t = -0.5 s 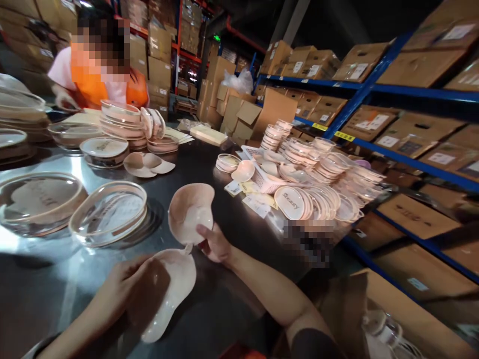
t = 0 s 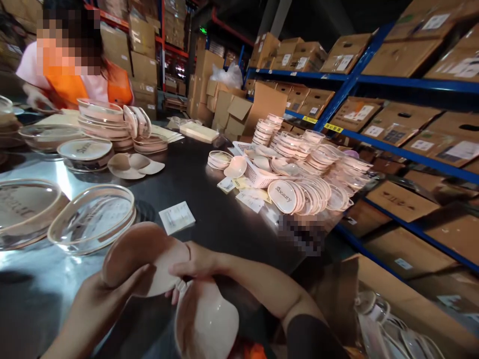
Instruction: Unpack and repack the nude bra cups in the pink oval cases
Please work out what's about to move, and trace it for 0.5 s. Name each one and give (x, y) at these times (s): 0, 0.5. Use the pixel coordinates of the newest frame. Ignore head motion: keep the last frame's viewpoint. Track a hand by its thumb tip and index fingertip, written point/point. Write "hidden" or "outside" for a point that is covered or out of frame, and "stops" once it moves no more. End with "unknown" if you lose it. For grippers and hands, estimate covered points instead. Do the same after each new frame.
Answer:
nude bra cups (first pair): (178, 286) (175, 310)
left hand: (151, 267)/(144, 274) (161, 278)/(151, 285)
right hand: (164, 281)/(165, 279) (171, 260)/(177, 257)

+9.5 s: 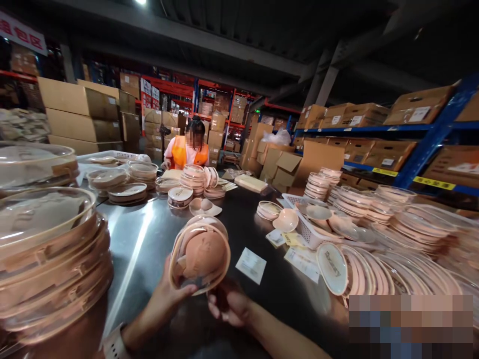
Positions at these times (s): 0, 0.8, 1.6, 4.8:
pink oval case with Beauty lid: (200, 255) (195, 262) (206, 275) (329, 267)
nude bra cups (second pair): (202, 254) (194, 267) (204, 274) (233, 254)
left hand: (197, 280)/(184, 248) (174, 251)/(181, 247) (180, 258)/(190, 250) (204, 296)/(201, 291)
right hand: (211, 271)/(208, 291) (220, 258)/(220, 260) (214, 276)/(214, 265) unknown

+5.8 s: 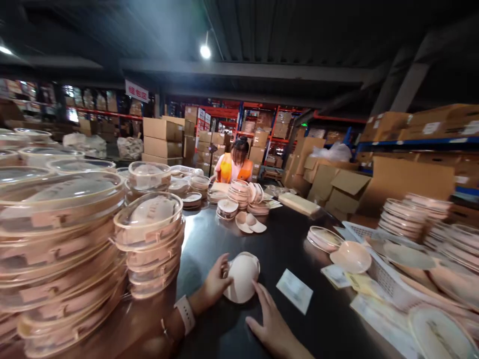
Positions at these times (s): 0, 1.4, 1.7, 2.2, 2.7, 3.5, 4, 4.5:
nude bra cups (second pair): (242, 277) hidden (234, 276) (239, 282) (242, 289) (249, 304) (246, 300) (249, 331)
yellow Beauty card packet: hidden (251, 331) outside outside (285, 281) (256, 323) (292, 280) (259, 286)
right hand: (250, 318)/(251, 281) (247, 318)/(250, 283) outside/(229, 330) outside/(227, 353) (292, 287)/(289, 277) (251, 326)/(263, 349) (288, 306)/(297, 282) (262, 309)/(267, 277)

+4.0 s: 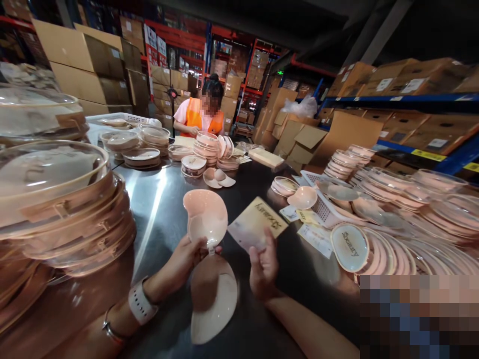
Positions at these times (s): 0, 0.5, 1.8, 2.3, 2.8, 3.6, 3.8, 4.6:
pink oval case with Beauty lid: (350, 247) (350, 247) (348, 239) (228, 240) (232, 252) hidden hidden hidden
nude bra cups (second pair): (210, 254) (212, 283) (220, 230) (204, 208) (211, 223) (229, 261) (234, 261) (238, 238)
yellow Beauty card packet: (257, 226) (226, 237) (212, 214) (189, 189) (210, 204) (258, 240) (268, 248) (259, 224)
left hand: (211, 235)/(213, 235) (223, 249)/(229, 248) (211, 240)/(208, 227) (191, 224)/(191, 209) unknown
right hand: (252, 248)/(263, 227) (228, 254)/(235, 227) (356, 228)/(355, 222) (243, 235)/(233, 225) (259, 221)/(249, 224) (250, 261)/(250, 219) (265, 244)/(258, 215) (265, 234)/(250, 224)

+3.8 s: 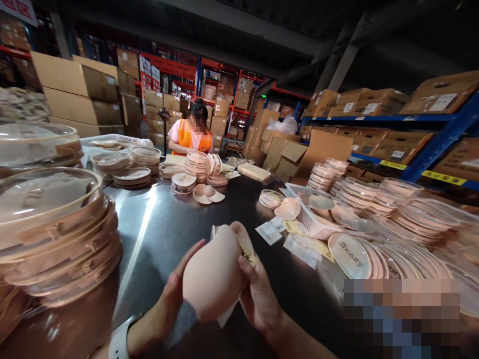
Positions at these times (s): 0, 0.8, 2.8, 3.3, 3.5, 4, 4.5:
pink oval case with Beauty lid: hidden hidden (193, 253) (187, 247) (193, 259) (185, 298) (188, 299)
nude bra cups (second pair): (217, 271) (221, 250) (244, 230) (221, 255) (220, 264) (201, 280) (201, 287)
yellow Beauty card packet: (248, 256) (241, 235) hidden hidden hidden hidden hidden
right hand: (242, 252)/(240, 227) (245, 244)/(234, 236) (250, 230)/(245, 229) (227, 254)/(215, 246) (220, 281)/(218, 266) (213, 288)/(205, 263) (214, 281)/(217, 285)

